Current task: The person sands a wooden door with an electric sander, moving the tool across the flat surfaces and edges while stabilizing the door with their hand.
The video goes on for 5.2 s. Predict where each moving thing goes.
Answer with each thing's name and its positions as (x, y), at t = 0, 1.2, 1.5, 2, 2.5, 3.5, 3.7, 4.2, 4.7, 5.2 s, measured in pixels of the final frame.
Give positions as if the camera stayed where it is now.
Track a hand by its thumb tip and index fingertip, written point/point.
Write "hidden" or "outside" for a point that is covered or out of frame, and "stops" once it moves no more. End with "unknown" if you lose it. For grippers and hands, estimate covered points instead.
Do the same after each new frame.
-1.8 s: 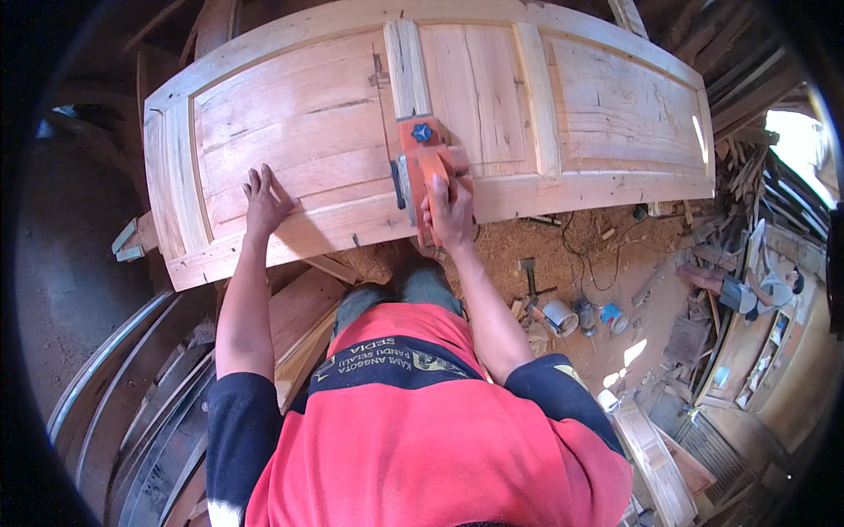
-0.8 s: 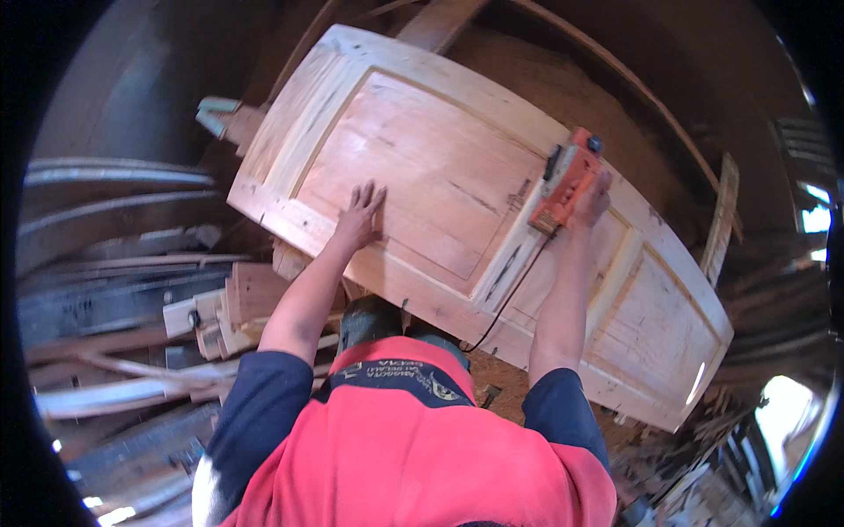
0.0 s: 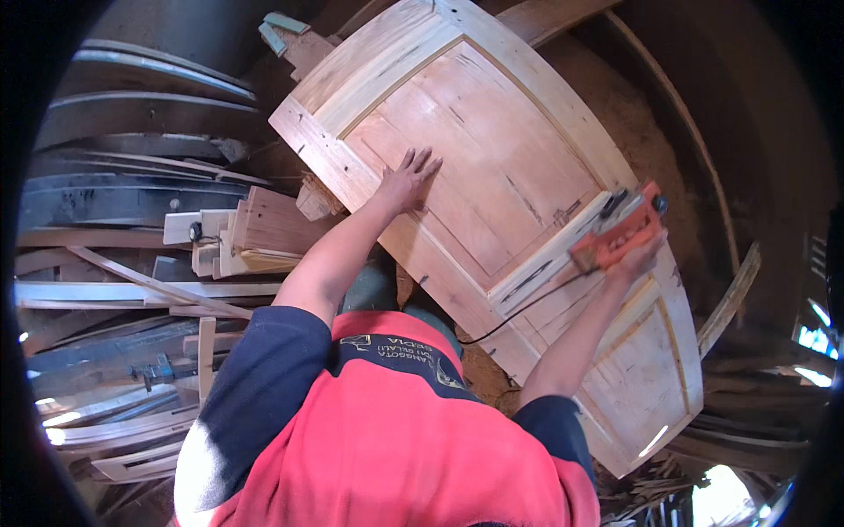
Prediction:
orange electric planer-style sander: (620, 231) (296, 130) (291, 117) (337, 178) (276, 101) (438, 312) (428, 305) (358, 235) (282, 130) (268, 121)
left hand: (421, 211)/(440, 161) (278, 231)/(284, 243) (278, 217)/(286, 227) (282, 214)/(289, 221) (277, 187)/(284, 192) (306, 102)/(305, 112) (308, 102)/(306, 112) (313, 106)/(317, 113) (305, 67)/(312, 56) (303, 73)/(321, 47)
right hand: (664, 228)/(643, 215) (285, 138)/(298, 144) (278, 127)/(292, 130) (339, 193)/(344, 205) (272, 102)/(286, 104) (460, 333)/(456, 328) (448, 328)/(449, 321) (357, 263)/(368, 261) (266, 143)/(269, 152) (242, 131)/(250, 141)

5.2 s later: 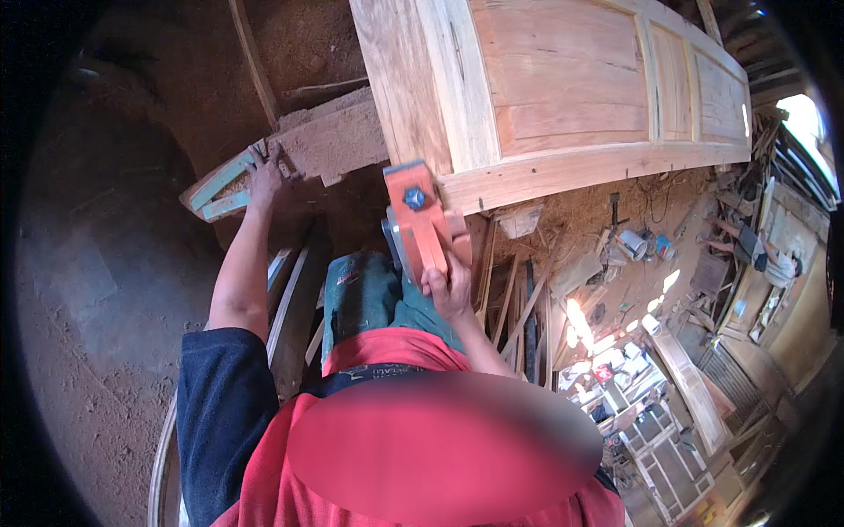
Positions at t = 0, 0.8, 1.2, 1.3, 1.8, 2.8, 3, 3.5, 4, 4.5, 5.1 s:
orange electric planer-style sander: (423, 228) (424, 217) (439, 187) (457, 228) (443, 162) (485, 215) (480, 140) (506, 204) (508, 220) (476, 83) (503, 168)
left hand: (306, 173)/(279, 140) (294, 176)/(273, 145) (293, 177)/(274, 143) (295, 177)/(274, 143) (295, 173)/(271, 144) (355, 50)/(357, 61) (360, 46)/(359, 58) (358, 50)/(355, 62) (350, 53)/(348, 60) (348, 57)/(346, 62) (355, 53)/(353, 59)
right hand: (431, 266)/(429, 261) (430, 252)/(425, 259) (452, 216)/(442, 213) (467, 257)/(455, 252) (454, 191)/(444, 200) (499, 247)/(485, 249) (486, 168)/(478, 178) (519, 238)/(506, 245) (524, 252)/(511, 256) (489, 90)/(478, 98) (511, 188)/(501, 194)

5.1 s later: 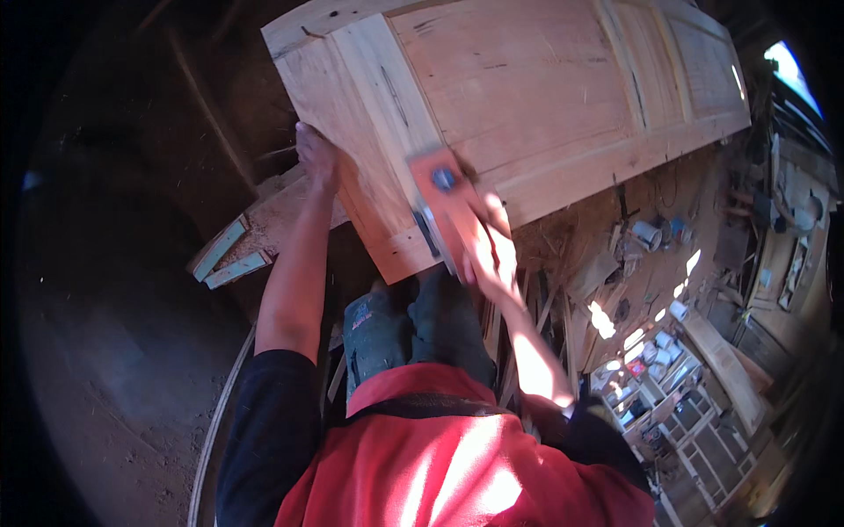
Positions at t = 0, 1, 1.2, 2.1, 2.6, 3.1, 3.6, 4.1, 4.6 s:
orange electric planer-style sander: (454, 215) (352, 20) (326, 43) (298, 53) (407, 285) (351, 199) (280, 94) (359, 229) (377, 249)
left hand: (293, 126)/(298, 127) (293, 131)/(300, 132) (283, 139)/(310, 127) (280, 143)/(291, 132) (251, 190)/(260, 183) (264, 255)/(229, 228) stops
right hand: (464, 236)/(458, 241) outside/(344, 1) outside/(325, 29) (296, 17)/(304, 49) (427, 325)/(426, 321) (363, 227)/(367, 238) (279, 50)/(286, 83) (380, 251)/(384, 269) (395, 283)/(395, 283)

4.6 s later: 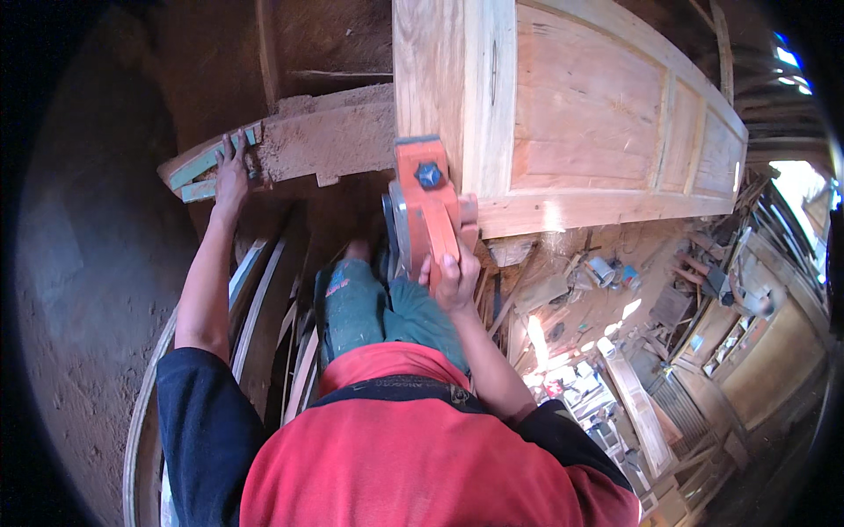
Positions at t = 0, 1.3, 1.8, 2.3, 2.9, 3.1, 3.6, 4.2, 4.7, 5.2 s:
orange electric planer-style sander: (431, 211) (412, 79) (430, 259) (425, 158) (419, 40) (416, 15) outside (426, 205) (420, 24) (436, 57)
right hand: (448, 253)/(431, 251) (451, 52)/(428, 84) (447, 303)/(433, 292) (459, 179)/(435, 187) (462, 17)/(434, 43) outside/(430, 15) outside (443, 248)/(427, 244) (443, 1)/(420, 33) (465, 35)/(439, 69)

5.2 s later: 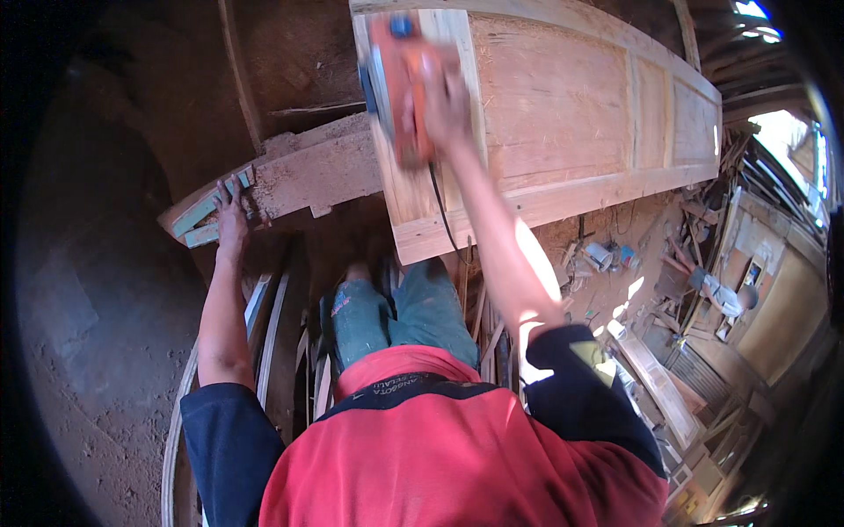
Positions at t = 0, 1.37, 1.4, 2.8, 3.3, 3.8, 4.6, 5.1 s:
orange electric planer-style sander: (404, 88) (424, 105) (428, 136) (435, 97) (459, 217) (450, 56) (464, 249) (457, 84)
left hand: (260, 217)/(234, 174) (255, 214)/(234, 178) (255, 214)/(234, 178) (259, 216)/(233, 177) (307, 120)/(310, 112) (340, 92)/(357, 100) (331, 93)/(348, 100) (340, 99)/(363, 104)
right hand: (427, 64)/(409, 99) (442, 94)/(427, 104) (446, 137)/(431, 146) (447, 75)/(443, 68) (476, 251)/(461, 255) (455, 38)/(442, 44) (483, 286)/(467, 287) (472, 84)/(452, 102)

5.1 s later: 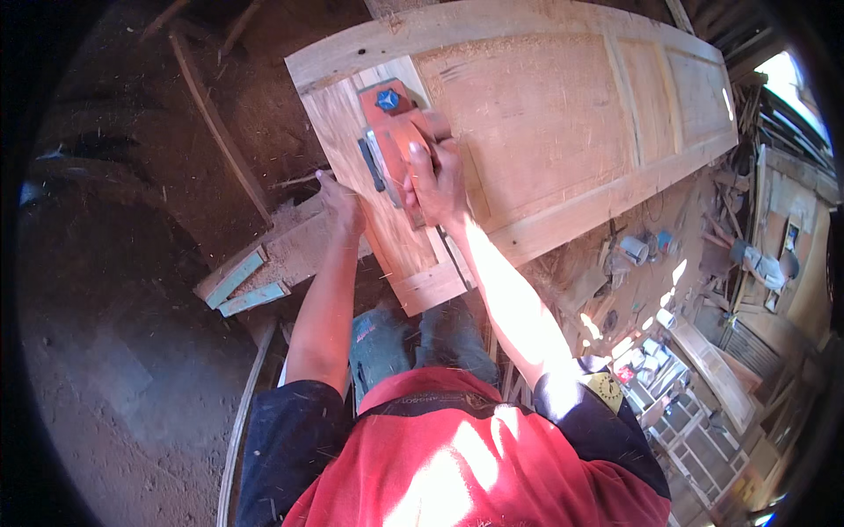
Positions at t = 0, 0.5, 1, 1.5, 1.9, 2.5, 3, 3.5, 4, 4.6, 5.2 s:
orange electric planer-style sander: (401, 149) (389, 77) (471, 290) (421, 145) (394, 77) (485, 282) (437, 142) (432, 111) (485, 270) (419, 95) (481, 278)
left hand: (317, 172)/(343, 168) (317, 163)/(332, 165) (305, 172)/(324, 172) (316, 174)/(338, 170) (310, 169)/(329, 168) (311, 171)/(323, 170) (322, 170)/(334, 165) (320, 167)/(327, 165) (317, 173)/(326, 169) (318, 175)/(327, 175) (323, 176)/(337, 172)
right hand: (412, 147)/(405, 165) (375, 49)/(374, 53) (492, 322)/(481, 322) (435, 149)/(426, 169) (380, 30)/(389, 50) (501, 317)/(492, 315) (450, 155)/(438, 157) (423, 64)/(418, 73) (501, 307)/(494, 311) (416, 62)/(405, 77) (498, 309)/(489, 313)

